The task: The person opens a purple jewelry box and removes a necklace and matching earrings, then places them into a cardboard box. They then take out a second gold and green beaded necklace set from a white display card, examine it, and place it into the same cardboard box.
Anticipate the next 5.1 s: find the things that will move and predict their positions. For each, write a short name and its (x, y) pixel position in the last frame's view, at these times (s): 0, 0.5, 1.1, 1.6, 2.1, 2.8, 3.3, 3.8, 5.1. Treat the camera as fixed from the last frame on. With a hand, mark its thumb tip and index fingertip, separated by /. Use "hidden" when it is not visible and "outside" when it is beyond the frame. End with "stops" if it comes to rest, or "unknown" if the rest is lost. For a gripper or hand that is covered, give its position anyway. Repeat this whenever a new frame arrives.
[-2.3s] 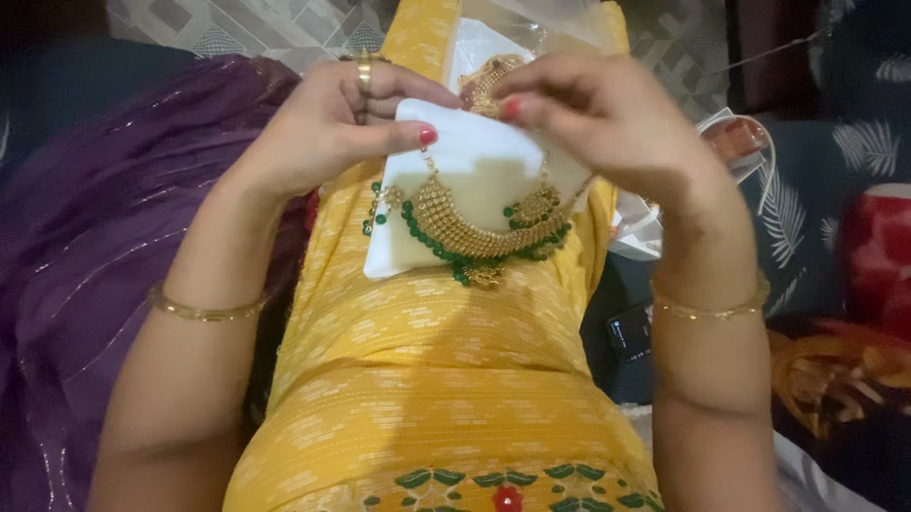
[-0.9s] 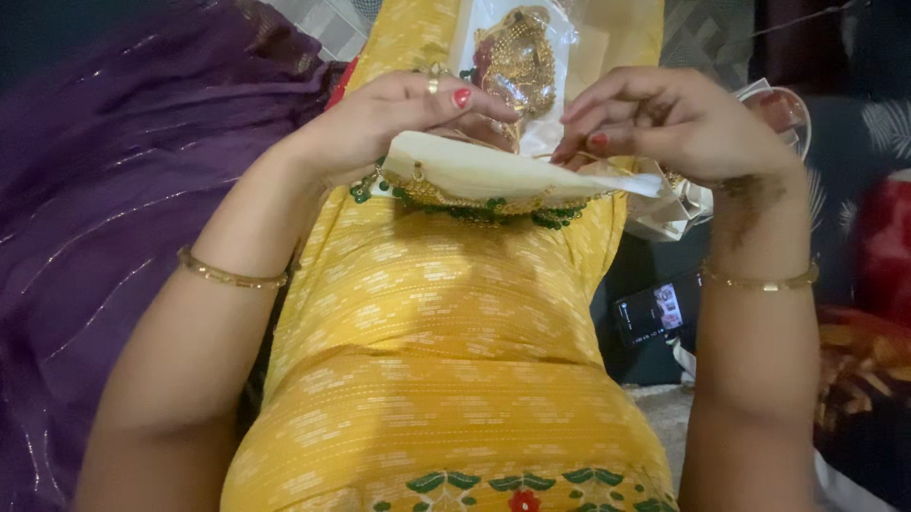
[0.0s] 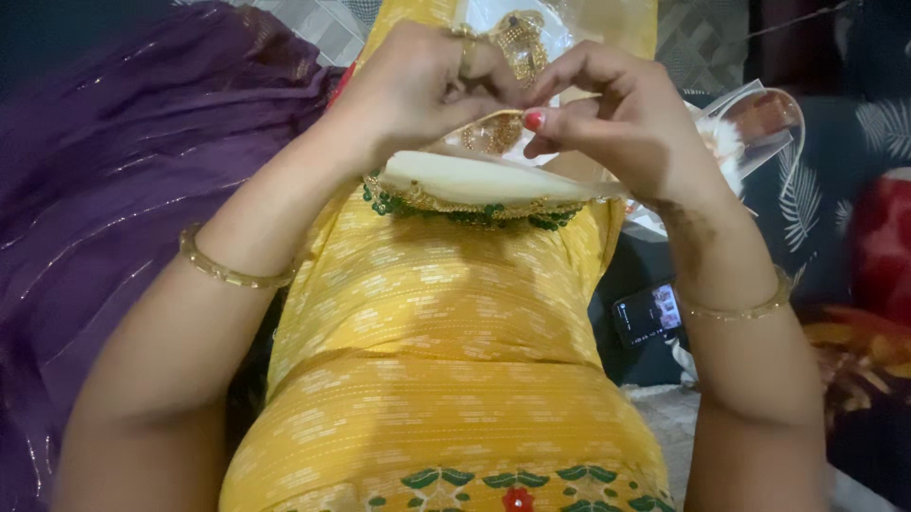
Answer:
gold and green necklace set on white card: (487, 189) (498, 185) (495, 182) (498, 181) (498, 183) (494, 179) (497, 174) (497, 179) (553, 121)
gold earring with green beads: (379, 196) (381, 188) (382, 193) (384, 187) (386, 187) (381, 181) (392, 178) (393, 181) (419, 104)
left hand: (498, 110)/(511, 93) (543, 60)/(535, 50) (555, 97)/(543, 102) (535, 139)/(525, 150) (529, 149)/(521, 160) (519, 158)/(522, 165) (517, 109)/(508, 142) outside/(457, 15) (460, 73)/(477, 50)
right hand: (540, 119)/(536, 94) (571, 89)/(576, 35) (572, 70)/(588, 43) (576, 79)/(611, 27) (569, 76)/(599, 49) (581, 110)/(592, 69) (539, 201)/(527, 145) (533, 195)/(524, 156) (594, 69)/(590, 64)

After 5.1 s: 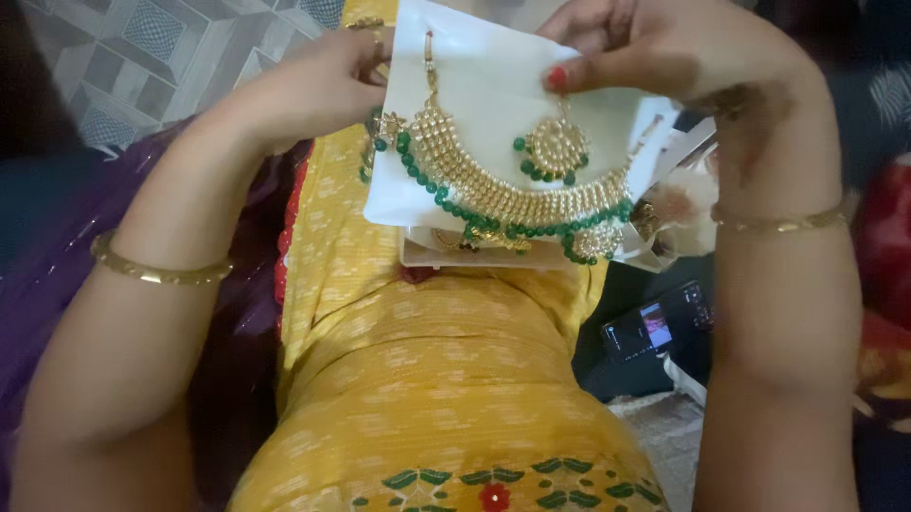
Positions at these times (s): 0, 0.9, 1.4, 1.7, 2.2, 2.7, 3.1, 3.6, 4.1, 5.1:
gold and green necklace set on white card: (515, 139) (514, 148) (524, 165) (578, 201) (614, 221) (640, 233) (622, 226) (590, 209) (566, 160) (496, 125)
gold earring with green beads: (382, 135) hidden hidden hidden hidden hidden hidden hidden hidden outside
left hand: (417, 100)/(434, 71) (358, 63)/(347, 63) (322, 104)/(312, 106) (319, 118)/(311, 124) (366, 113)/(361, 107) (365, 116)/(356, 114) (377, 109)/(375, 105) (420, 83)/(396, 98) (345, 74)/(339, 89) outside
right hand: (549, 85)/(547, 76) (564, 101)/(553, 73) (583, 129)/(570, 108) (632, 167)/(618, 148) (674, 177)/(658, 163) (682, 207)/(674, 184) (672, 195)/(662, 178) (644, 180)/(630, 160) (606, 134)/(594, 112) (529, 71)/(529, 57)

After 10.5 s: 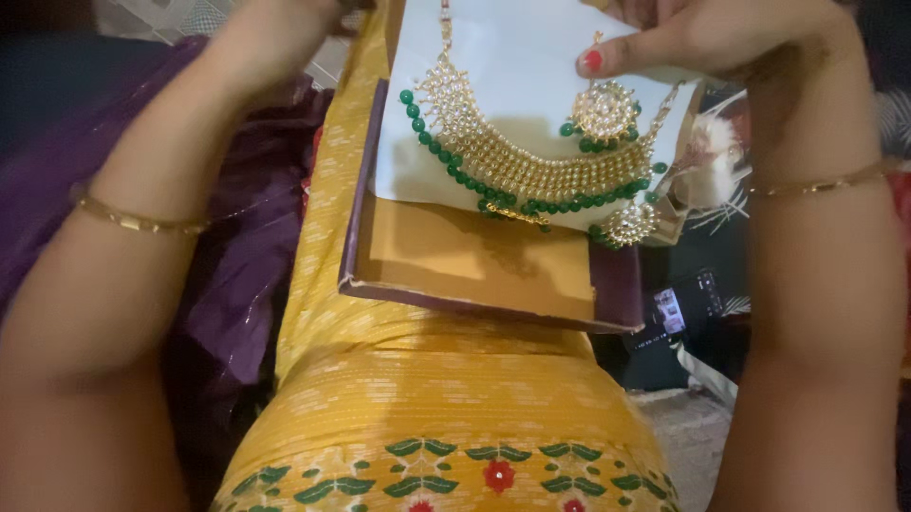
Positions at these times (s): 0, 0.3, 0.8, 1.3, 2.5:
gold and green necklace set on white card: (527, 121) (529, 120) (527, 146) (531, 135) (497, 118)
purple cardboard jewelry box: hidden (489, 236) (491, 270) (473, 269) (485, 214)
gold earring with green beads: hidden (369, 44) (335, 184) (311, 174) (324, 96)
right hand: (590, 62)/(632, 46) (593, 75)/(638, 73) (580, 116)/(552, 67) (612, 98)/(574, 45) (542, 83)/(521, 22)

